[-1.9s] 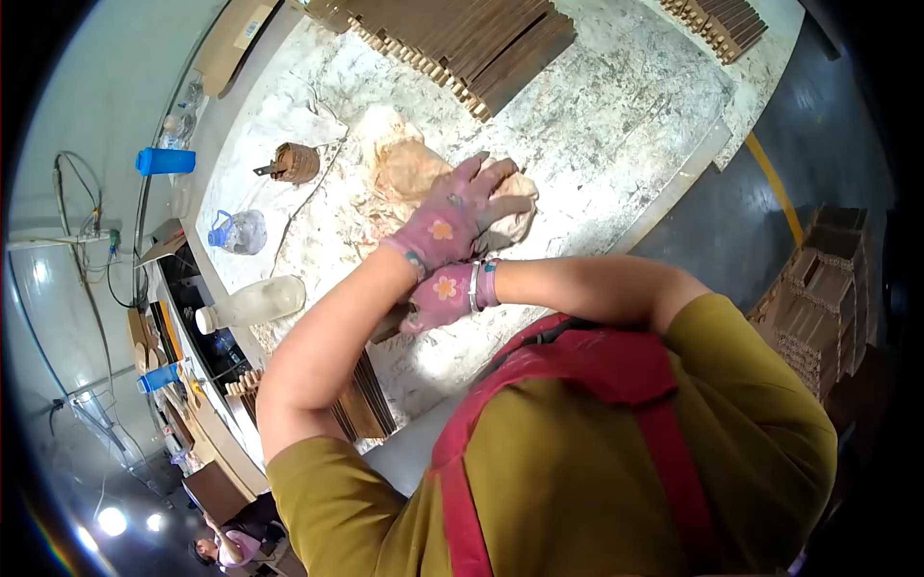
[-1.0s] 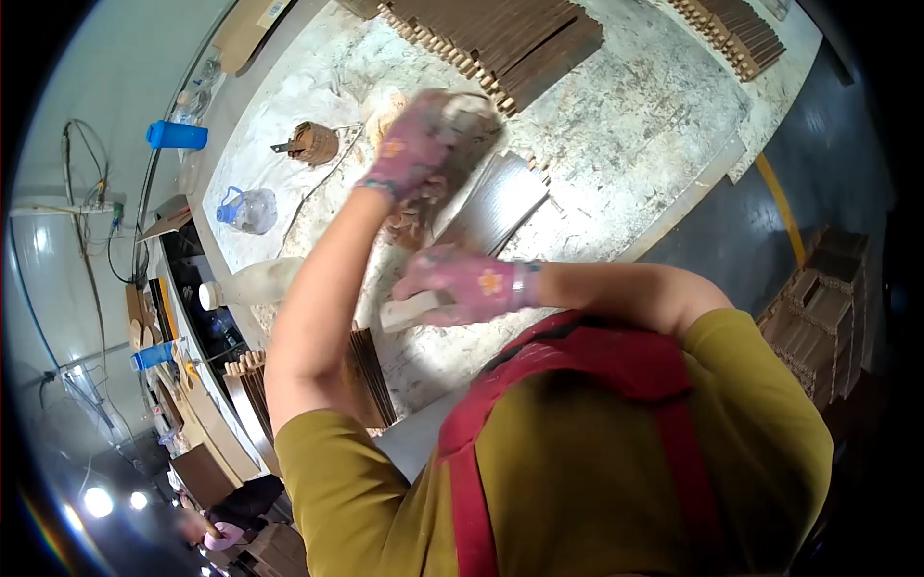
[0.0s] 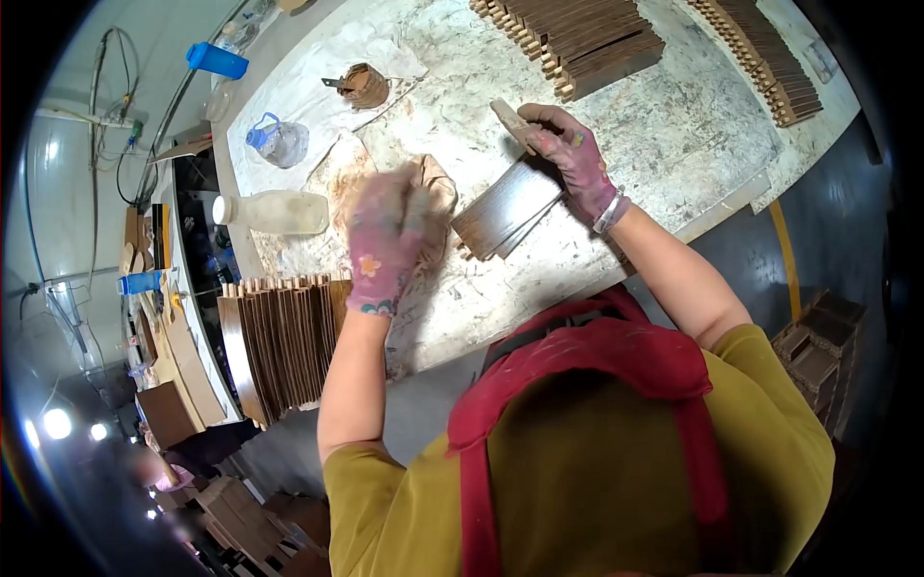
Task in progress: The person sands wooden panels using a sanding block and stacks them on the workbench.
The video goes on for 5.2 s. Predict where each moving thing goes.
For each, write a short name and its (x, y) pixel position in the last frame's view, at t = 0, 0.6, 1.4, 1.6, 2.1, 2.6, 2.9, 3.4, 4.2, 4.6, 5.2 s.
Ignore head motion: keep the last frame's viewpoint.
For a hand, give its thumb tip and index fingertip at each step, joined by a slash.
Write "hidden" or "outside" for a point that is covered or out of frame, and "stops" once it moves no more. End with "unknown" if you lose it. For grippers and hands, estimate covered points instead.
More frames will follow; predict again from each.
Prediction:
stained cloth rag: (393, 202) (383, 196) (383, 196) (383, 196) (383, 196) (383, 196) (383, 196) (399, 204) (461, 177) (392, 169) (490, 110)
sanding block: (514, 125) (513, 127) (513, 128) (514, 127) (512, 128) (511, 130) (527, 120) (571, 110) (544, 126) (483, 218) (463, 253)
left hand: (427, 191)/(412, 174) (458, 221)/(457, 222) (461, 219)/(459, 221) (455, 226)/(454, 225) (463, 208)/(463, 213) (488, 184)/(487, 187) (515, 146)/(504, 136) (413, 209)/(404, 185) (494, 173)/(472, 146) (401, 148)/(389, 130) (514, 109)/(499, 92)
right hand: (531, 130)/(522, 113) (529, 135)/(522, 112) (530, 135)/(522, 113) (532, 132)/(523, 112) (531, 134)/(521, 113) (527, 137)/(519, 115) (543, 118)/(533, 105) (605, 117)/(582, 102) (572, 128)/(549, 115) (500, 230)/(483, 201) (478, 266)/(461, 241)

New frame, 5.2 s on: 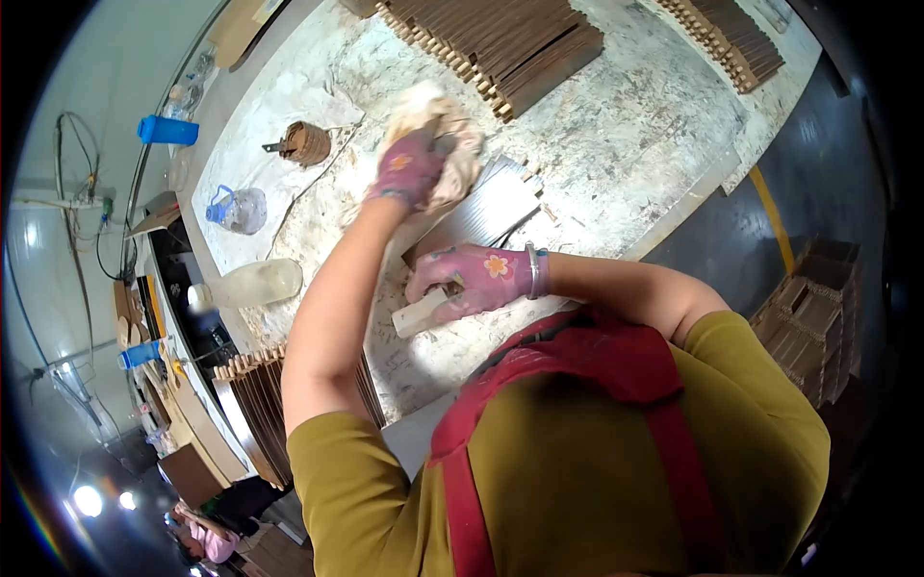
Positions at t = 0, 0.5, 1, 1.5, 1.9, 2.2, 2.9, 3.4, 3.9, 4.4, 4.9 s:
stained cloth rag: (430, 147) (362, 196) stops
sanding block: (422, 312) (565, 142) (488, 171) (449, 178) (453, 178) (449, 184) (561, 132) (558, 160) (529, 170) (591, 206) (439, 308)
glossy brown wooden panel: (474, 216) (474, 216) (468, 245) (455, 248) (457, 245) (458, 246) (476, 215) (477, 214) (495, 218) (484, 227) (472, 221)
left hand: (452, 144)/(436, 126) (432, 259)/(408, 217) (396, 253)/(387, 234) (404, 256)/(402, 240) (414, 260)/(420, 248) (415, 260)/(422, 245) (475, 262)/(447, 205) (488, 253)/(443, 198) (501, 258)/(468, 211) (505, 262)/(479, 215) (543, 264)/(528, 234)
right hand: (437, 323)/(419, 298) (591, 145)/(560, 125) (529, 166)/(496, 155) (473, 170)/(455, 162) (473, 174)/(455, 164) (472, 181)/(455, 169) (596, 133)/(565, 118) (583, 156)/(562, 151) (537, 167)/(536, 165) (600, 212)/(598, 190) (465, 301)/(436, 303)

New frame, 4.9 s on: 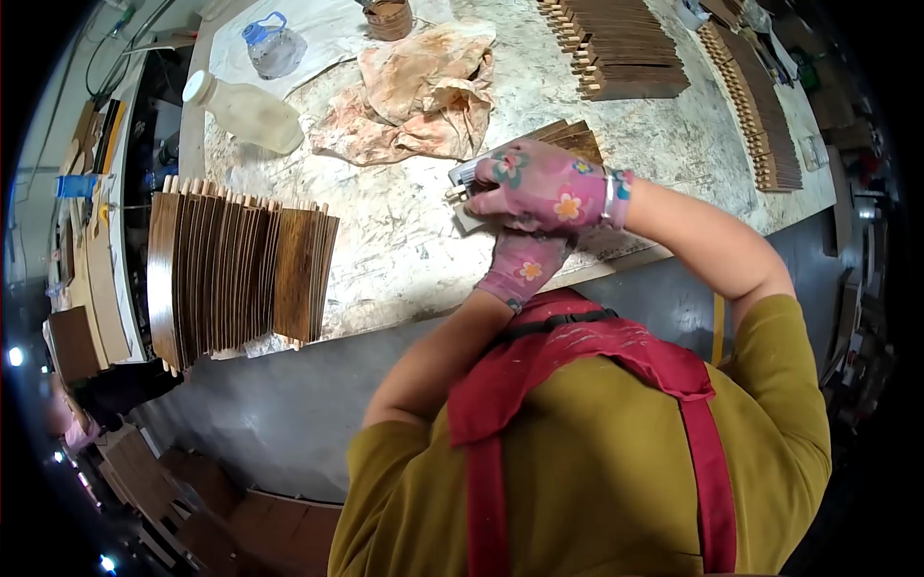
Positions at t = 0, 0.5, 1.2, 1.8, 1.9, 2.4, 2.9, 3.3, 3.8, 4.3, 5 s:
stained cloth rag: (411, 98) (411, 98) (411, 98) (411, 98) (411, 98) (477, 147) (426, 153) (375, 111) (364, 121) stops
sanding block: (476, 212) (472, 204) (511, 126) (618, 105) (582, 106) (579, 95) (574, 103) (572, 101) (572, 98) (666, 106) (641, 161)
glossy brown wooden panel: (523, 159) (517, 156) (527, 170) (553, 161) (547, 168) (544, 160) (540, 154) (532, 153) (518, 145) (364, 208) (299, 270)
glossy brown wooden panel: hidden hidden hidden hidden hidden hidden hidden hidden hidden (530, 149) (556, 151)
left hand: (571, 226)/(571, 193) (574, 210)/(570, 177) (530, 209)/(502, 148) (479, 203)/(456, 147) (476, 164)/(456, 110) (510, 185)/(532, 147) (428, 202)/(440, 173) (406, 127)/(418, 94) (523, 175)/(526, 119) (389, 245)/(330, 195) (540, 177)/(543, 121)
right hand: (507, 217)/(477, 205) (506, 198)/(469, 195) (511, 141)/(510, 110) (635, 118)/(621, 95) (603, 114)/(587, 97) (595, 106)/(585, 95) (597, 107)/(575, 99) (593, 108)/(573, 99) (595, 109)/(577, 93) (694, 130)/(672, 101) (659, 161)/(643, 155)

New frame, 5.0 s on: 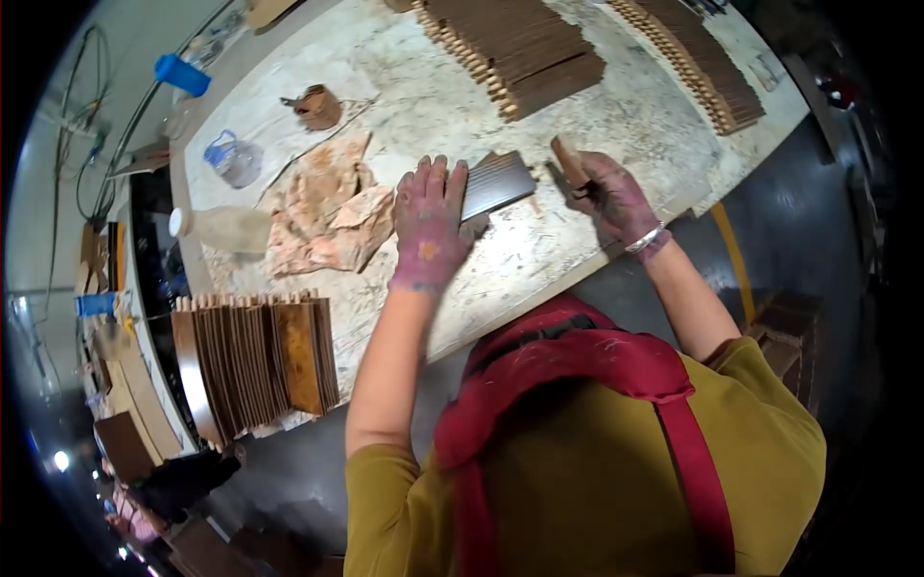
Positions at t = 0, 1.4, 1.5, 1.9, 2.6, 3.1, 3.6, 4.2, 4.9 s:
stained cloth rag: (329, 211) (329, 211) (329, 211) (329, 211) (329, 211) (326, 206) (408, 196) (372, 204) (481, 150)
sanding block: (570, 163) (474, 238) (520, 195) (555, 150) (415, 232) (461, 145) (471, 141) (456, 148) (380, 266)
glossy brown wooden panel: (476, 190) (478, 195) (478, 196) (459, 204) (457, 209) (461, 207) (479, 197) (449, 218) (468, 206)
left hand: (474, 217)/(459, 166) (451, 204)/(459, 170) (442, 208)/(460, 169) (526, 208)/(518, 173) (536, 214)/(513, 185) (371, 213)/(336, 184) (451, 252)/(442, 221) (377, 243)/(365, 233) (519, 199)/(545, 169)
right hand: (585, 157)/(573, 155) (495, 247)/(477, 227) (534, 208)/(526, 187) (560, 168)/(551, 137) (445, 217)/(413, 223) (464, 158)/(444, 144) (458, 161)/(459, 135) (462, 156)/(460, 142) (392, 277)/(411, 270)

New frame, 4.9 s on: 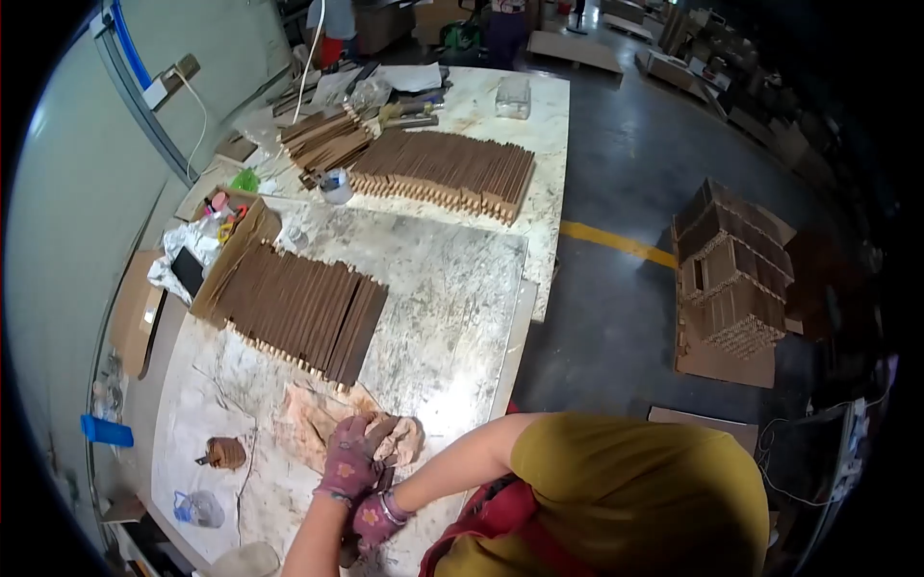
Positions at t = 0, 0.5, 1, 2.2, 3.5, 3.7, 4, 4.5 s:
stained cloth rag: (346, 430) (274, 469) (271, 508) (295, 531) stops
sanding block: (349, 548) (341, 542) (370, 391) (388, 412) (336, 524) (339, 478) (348, 515) (320, 504)
left hand: (394, 453)/(392, 420) (295, 464)/(278, 452) (269, 531)/(238, 514) (369, 485)/(332, 466) (406, 472)/(383, 459) (401, 475)/(383, 461) (409, 466)/(385, 450) (406, 470)/(383, 454)
right hand: (362, 552)/(372, 535) (354, 544)/(333, 531) (376, 399)/(368, 375) (395, 413)/(388, 400) (344, 527)/(336, 513) (350, 483)/(344, 473) (360, 504)/(336, 504) (334, 498)/(316, 502)

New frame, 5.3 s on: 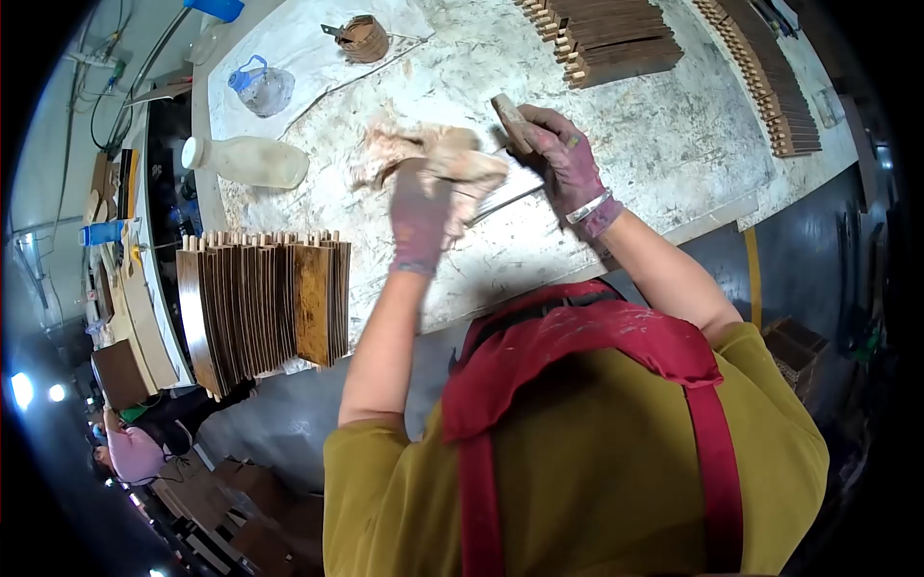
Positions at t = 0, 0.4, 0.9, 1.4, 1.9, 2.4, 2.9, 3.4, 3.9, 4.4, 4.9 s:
stained cloth rag: (430, 166) (410, 156) (556, 137) (390, 116) (378, 121) stops
sanding block: (513, 124) (506, 140) (432, 234) (508, 166) (598, 153) (600, 140) (572, 130) (601, 185) (482, 240) (495, 226) (575, 170)
glossy brown wooden panel: (494, 185) (522, 173) (530, 165) (538, 156) (504, 169) (306, 285) (306, 294) stops
left hand: (447, 175)/(430, 161) (423, 148)/(411, 136) (593, 141)/(586, 119) (385, 95)/(370, 67) (515, 197)/(501, 143) (335, 281)/(307, 258) (513, 212)/(493, 162) (505, 202)/(491, 161) (481, 184)/(497, 151) stops
right hand: (531, 127)/(516, 115) (520, 159)/(511, 133) (445, 243)/(442, 222) (527, 171)/(507, 157) (631, 157)/(604, 136) (627, 142)/(605, 128) (584, 129)/(580, 125) (604, 192)/(605, 168) (506, 251)/(488, 231) (512, 245)/(494, 221) (588, 193)/(582, 167)

